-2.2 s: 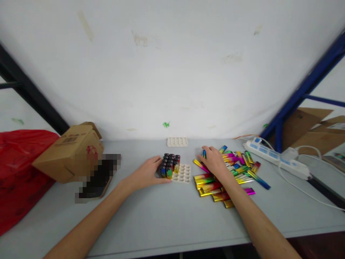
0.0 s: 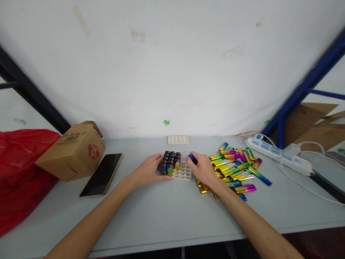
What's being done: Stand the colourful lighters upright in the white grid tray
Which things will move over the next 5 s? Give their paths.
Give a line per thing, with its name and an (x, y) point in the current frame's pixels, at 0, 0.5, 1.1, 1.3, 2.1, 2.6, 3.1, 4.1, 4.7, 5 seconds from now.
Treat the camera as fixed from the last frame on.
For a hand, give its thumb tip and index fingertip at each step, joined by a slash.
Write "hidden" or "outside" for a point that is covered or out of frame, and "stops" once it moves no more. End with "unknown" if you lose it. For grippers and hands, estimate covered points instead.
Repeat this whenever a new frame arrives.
blue and gold lighter: (193, 159) (188, 158) (180, 166) stops
magenta and gold lighter: hidden hidden hidden hidden (203, 159) (196, 152) (195, 154) (193, 161) (190, 156) (183, 170)
right hand: (185, 157)/(189, 165) (183, 158)/(183, 160) (178, 167)/(178, 164) (176, 168)/(177, 165) (199, 162)/(199, 160) (191, 151)/(194, 149) (184, 152)/(194, 160) (183, 158)/(193, 167) (185, 157)/(184, 160) (179, 166)/(185, 171)

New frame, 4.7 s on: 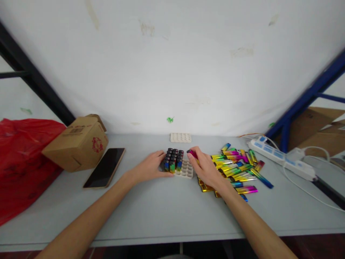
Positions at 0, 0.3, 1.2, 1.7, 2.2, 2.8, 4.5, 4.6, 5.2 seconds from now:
magenta and gold lighter: (193, 155) (185, 168) (179, 168) stops
red and gold lighter: hidden hidden hidden (205, 165) (206, 150) (198, 150) (195, 154) (192, 155) (187, 157)
green and gold lighter: (205, 173) (205, 173) (205, 173) (205, 173) (205, 173) (205, 173) (205, 173) (205, 173) (204, 160)
right hand: (188, 155)/(187, 158) (182, 163)/(187, 169) (181, 167)/(190, 173) (201, 170)/(201, 169) (206, 150)/(200, 149) (195, 146)/(191, 145) (192, 146)/(187, 152) (189, 149)/(187, 151) (189, 160)/(186, 155)

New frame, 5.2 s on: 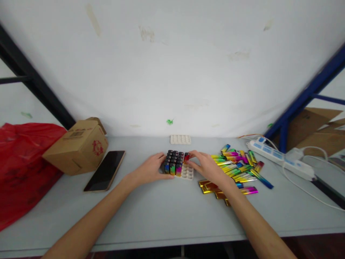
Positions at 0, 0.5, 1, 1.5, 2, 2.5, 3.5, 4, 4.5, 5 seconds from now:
green and gold lighter: (202, 159) (203, 153) (203, 152) (204, 152) (205, 153) (200, 156) (193, 161) (187, 160) stops
right hand: (189, 161)/(186, 157) (197, 154)/(193, 153) (195, 152)/(199, 150) (196, 148)/(196, 146) (195, 147)/(203, 160) (191, 153)/(199, 163) (188, 155)/(196, 163) (184, 160)/(191, 166) (210, 144)/(210, 146) (215, 153)/(213, 152)

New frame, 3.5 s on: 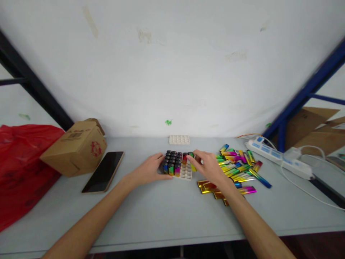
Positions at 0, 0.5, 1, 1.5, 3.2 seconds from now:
green and gold lighter: (192, 161) (186, 161) stops
blue and gold lighter: hidden hidden hidden (219, 153) (201, 157)
right hand: (186, 155)/(195, 164) (183, 160)/(190, 167) (209, 144)/(208, 147) (214, 153)/(212, 152) (193, 155)/(200, 163)

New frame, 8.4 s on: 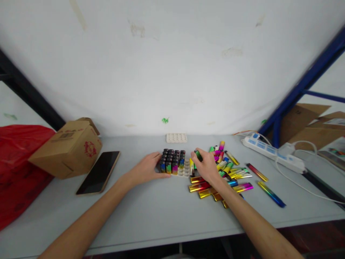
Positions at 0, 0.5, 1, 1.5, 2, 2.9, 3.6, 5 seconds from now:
green and gold lighter: (198, 155) (186, 167) (182, 166) stops
silver and gold lighter: (192, 168) (192, 167) (192, 166) (192, 165) (191, 165) (195, 147) (196, 155) (195, 157)
right hand: (189, 153)/(196, 161) (181, 163)/(185, 168) (181, 165)/(186, 166) (183, 163)/(186, 165) (188, 176)/(189, 160) (196, 150)/(203, 153) (188, 153)/(202, 164) (189, 155)/(189, 158)

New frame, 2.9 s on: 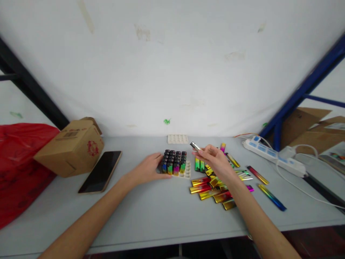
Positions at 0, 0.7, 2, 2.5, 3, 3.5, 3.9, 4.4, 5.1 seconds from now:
silver and gold lighter: (196, 148) (197, 156) (196, 158) (186, 169) (182, 170) stops
green and gold lighter: (197, 164) (197, 164) (197, 164) (197, 164) (197, 164) (195, 162) (197, 154) (202, 160) (201, 159)
right hand: (198, 151)/(204, 154) (189, 154)/(203, 165) (191, 156)/(190, 159) (183, 169)/(185, 169) (192, 156)/(195, 161) (195, 164)/(193, 154) (196, 156)/(193, 151) (196, 149)/(193, 155) (192, 157)/(200, 166)

